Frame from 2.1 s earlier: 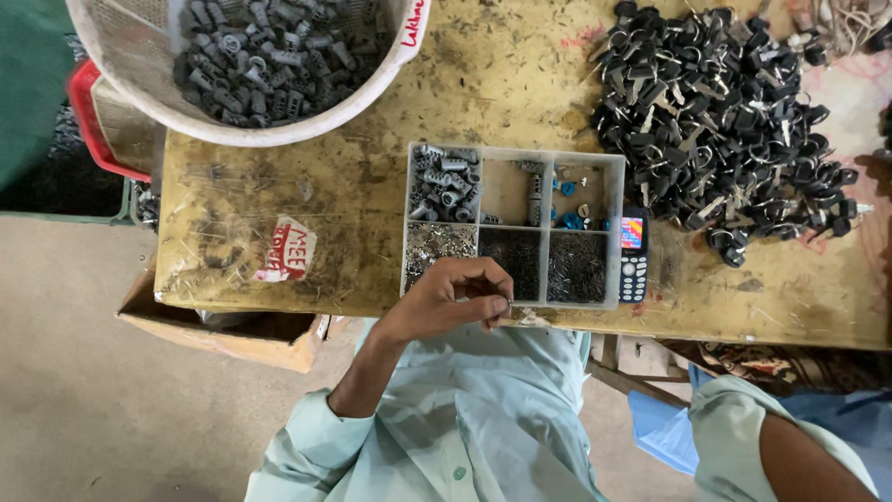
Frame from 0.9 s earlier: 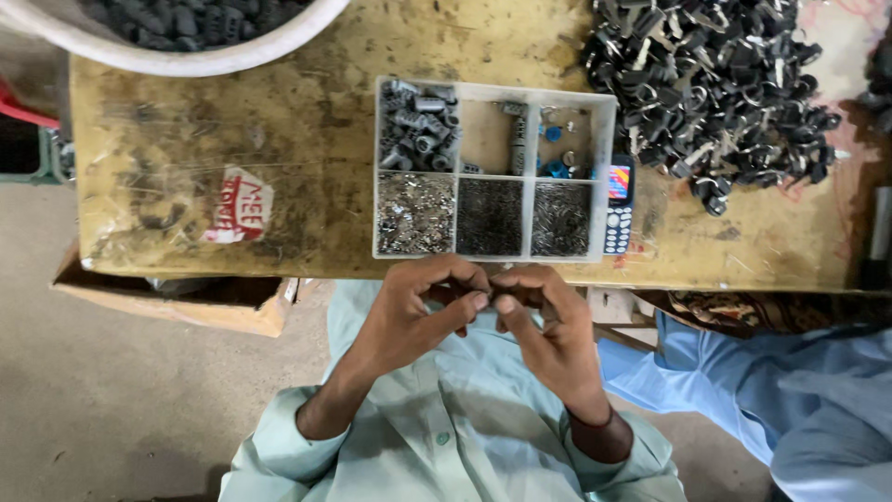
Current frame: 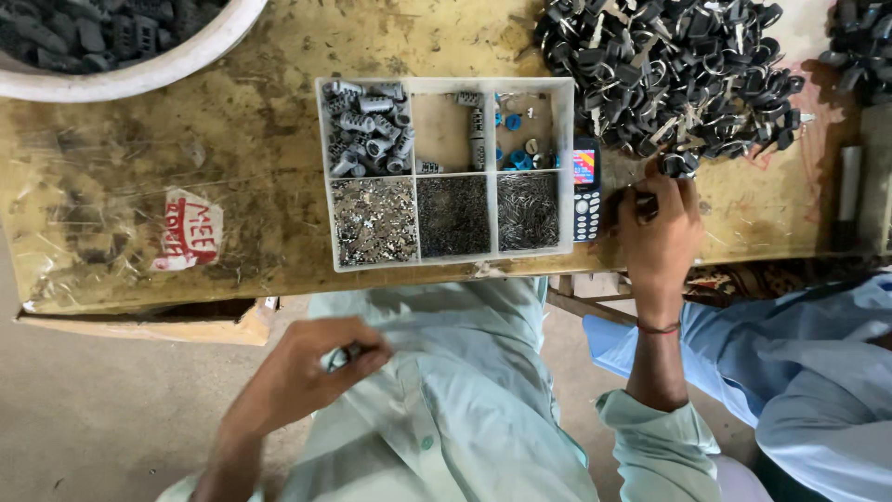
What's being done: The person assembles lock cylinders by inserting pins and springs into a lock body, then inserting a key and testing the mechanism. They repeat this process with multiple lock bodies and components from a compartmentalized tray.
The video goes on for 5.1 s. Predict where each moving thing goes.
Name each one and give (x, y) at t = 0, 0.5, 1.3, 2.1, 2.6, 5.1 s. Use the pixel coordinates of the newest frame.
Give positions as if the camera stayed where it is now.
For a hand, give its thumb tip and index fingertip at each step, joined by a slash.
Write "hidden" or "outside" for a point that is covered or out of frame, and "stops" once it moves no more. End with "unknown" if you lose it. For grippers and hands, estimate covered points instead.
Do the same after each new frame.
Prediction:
left hand: (378, 361)/(380, 352) (333, 466)/(337, 463) (332, 414)/(330, 406) (328, 421)/(325, 408) (336, 415)/(332, 399) (511, 398)/(507, 312)
right hand: (638, 190)/(647, 186) (671, 194)/(680, 195) (608, 235)/(592, 206) (480, 367)/(469, 344) (482, 357)/(470, 333) (660, 444)/(693, 408)

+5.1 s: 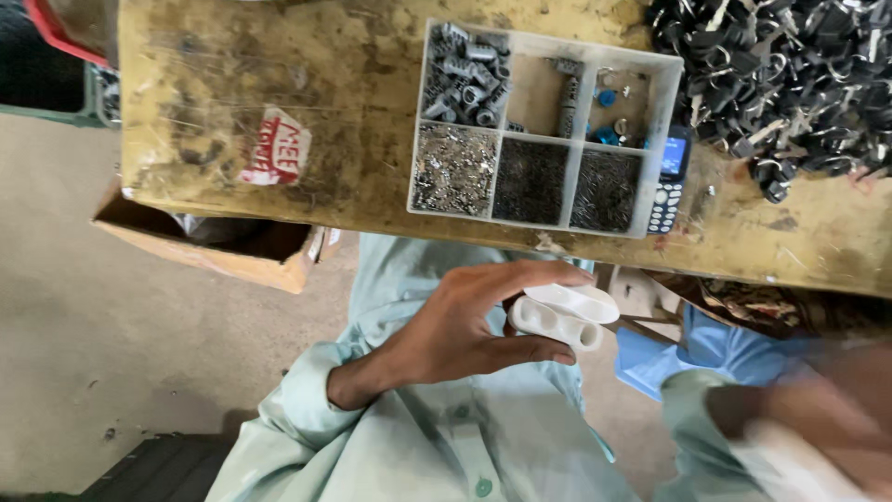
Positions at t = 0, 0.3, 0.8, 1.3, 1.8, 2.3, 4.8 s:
white earbud case: (562, 317) (548, 303) (540, 285) (540, 279) (531, 284) (536, 284) hidden
white earbud: hidden (584, 301) (579, 298) (559, 288) hidden hidden hidden
left hand: (563, 364)/(578, 277) (562, 348)/(573, 257) (555, 333)/(557, 245) (546, 321)/(547, 240) (539, 315)/(541, 246) (541, 327)/(543, 247) (353, 455)/(360, 429)
right hand: (722, 430)/(770, 397) (589, 307)/(610, 283) (589, 299)/(598, 273) (557, 326)/(579, 238) (556, 313)/(574, 263) (575, 297)/(580, 251) (827, 390)/(891, 384)

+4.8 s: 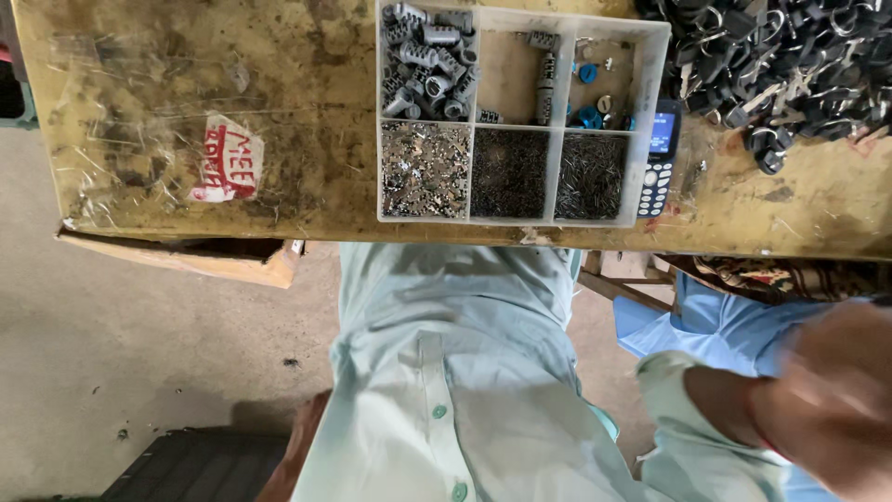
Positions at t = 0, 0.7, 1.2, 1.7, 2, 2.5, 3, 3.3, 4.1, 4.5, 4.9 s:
tiny metal lock part: hidden hidden hidden hidden hidden hidden hidden (433, 213) (499, 201) (507, 203) (504, 218)
left hand: (354, 449)/(360, 422) (393, 386)/(390, 361) (381, 379)/(379, 357) (316, 408)/(317, 388) (284, 350)/(293, 346) (421, 195)/(417, 174) (415, 201)/(405, 190) (433, 225)/(421, 209) (482, 209)/(479, 194) (491, 210)/(502, 189) (493, 218)/(503, 200)
right hand: (830, 383)/outside (456, 370)/(447, 332) (460, 355)/(449, 319) (662, 222)/(658, 208) (554, 255)/(551, 239) (497, 180)/(501, 167) (485, 188)/(490, 173) (484, 188)/(489, 171) (521, 199)/(518, 194) (520, 207)/(512, 205) (509, 220)/(511, 210)

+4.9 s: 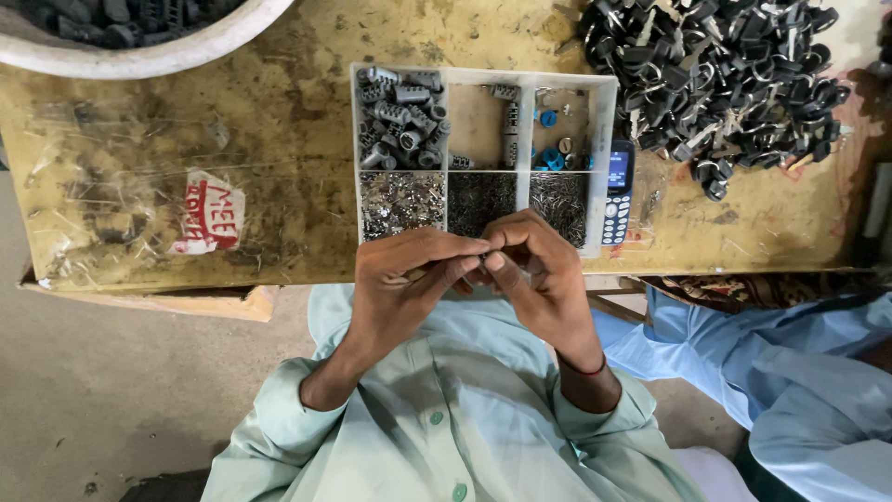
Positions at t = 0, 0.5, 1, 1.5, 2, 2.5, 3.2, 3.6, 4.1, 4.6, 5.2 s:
grey slotted lock cylinder: (511, 117) (511, 117) (511, 117) (511, 117) (511, 117) (511, 117) hidden hidden hidden (511, 258) (499, 272)
tiny metal lock part: (484, 257) (477, 252) (476, 248) (485, 241) (495, 265) (487, 288) (479, 243) (481, 242) (480, 239) (488, 283) (486, 269)
left hand: (473, 257)/(481, 241) (467, 255)/(473, 244) (467, 249)/(469, 242) (474, 244)/(477, 237) (480, 271)/(486, 262) (480, 293)/(482, 291) (469, 247)/(473, 244) (472, 244)/(476, 241) (471, 240)/(475, 239) (479, 281)/(484, 277) (483, 279)/(474, 277)
right hand: (489, 257)/(490, 247) (494, 250)/(499, 223) (545, 226)/(556, 219) (549, 224)/(547, 221) (506, 270)/(514, 266) (494, 290)/(501, 279) (510, 128)/(524, 92) (513, 133)/(521, 97) (503, 117)/(520, 91) (510, 264)/(505, 240) (528, 266)/(503, 256)

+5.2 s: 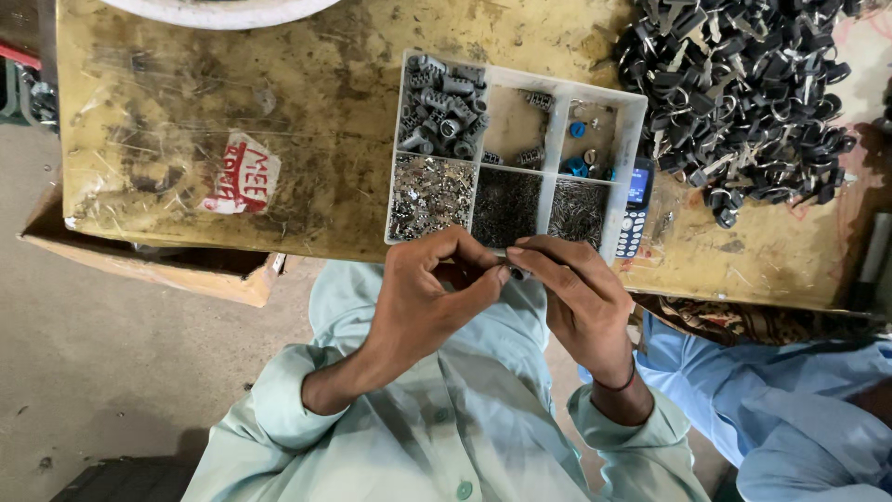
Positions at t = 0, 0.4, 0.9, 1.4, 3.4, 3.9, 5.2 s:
grey slotted lock cylinder: (517, 268) (510, 262) (503, 238) (517, 250) (518, 278) (508, 299) (707, 211)
blue lock cap: (577, 130) (577, 130) (578, 131) (531, 248) (533, 283) (522, 303) (703, 231)
black-headed keys on ring: hidden hidden hidden hidden (601, 284) hidden (701, 256)
left hand: (501, 272)/(492, 270) (499, 272)/(495, 263) (498, 246)/(498, 236) (488, 271)/(519, 261) (516, 291)/(534, 267) (510, 308)/(519, 283) (527, 291)/(527, 277)
right hand: (543, 268)/(524, 252) (547, 281)/(524, 255) (596, 143)/(603, 131) (547, 255)/(549, 244) (629, 281)/(622, 258) (537, 295)/(538, 261) (540, 283)/(543, 277)

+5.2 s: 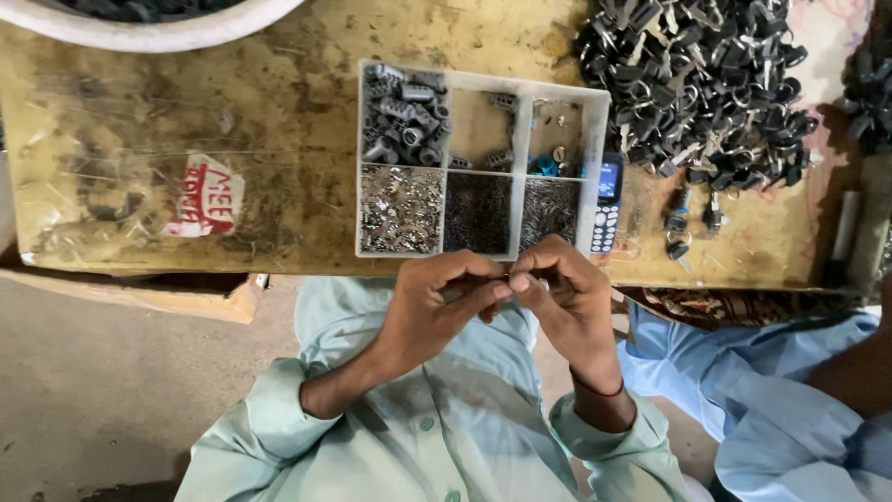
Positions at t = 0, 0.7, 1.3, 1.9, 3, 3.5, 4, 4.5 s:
grey slotted lock cylinder: (499, 159) (501, 211) (503, 259) (497, 273) (491, 263) (482, 245) (504, 267) (503, 275)
left hand: (506, 292)/(506, 278) (474, 263)/(475, 255) (483, 271)/(483, 267) (484, 285)/(473, 284) (495, 280)/(493, 255) (475, 250)/(476, 246) (471, 293)/(495, 276) (479, 304)/(493, 288)
right hand: (519, 283)/(522, 277) (524, 155)/(508, 146) (509, 267)/(508, 239) (519, 271)/(498, 252) (494, 290)/(501, 249) (537, 170)/(530, 141) (538, 272)/(534, 254) (523, 296)/(528, 267)

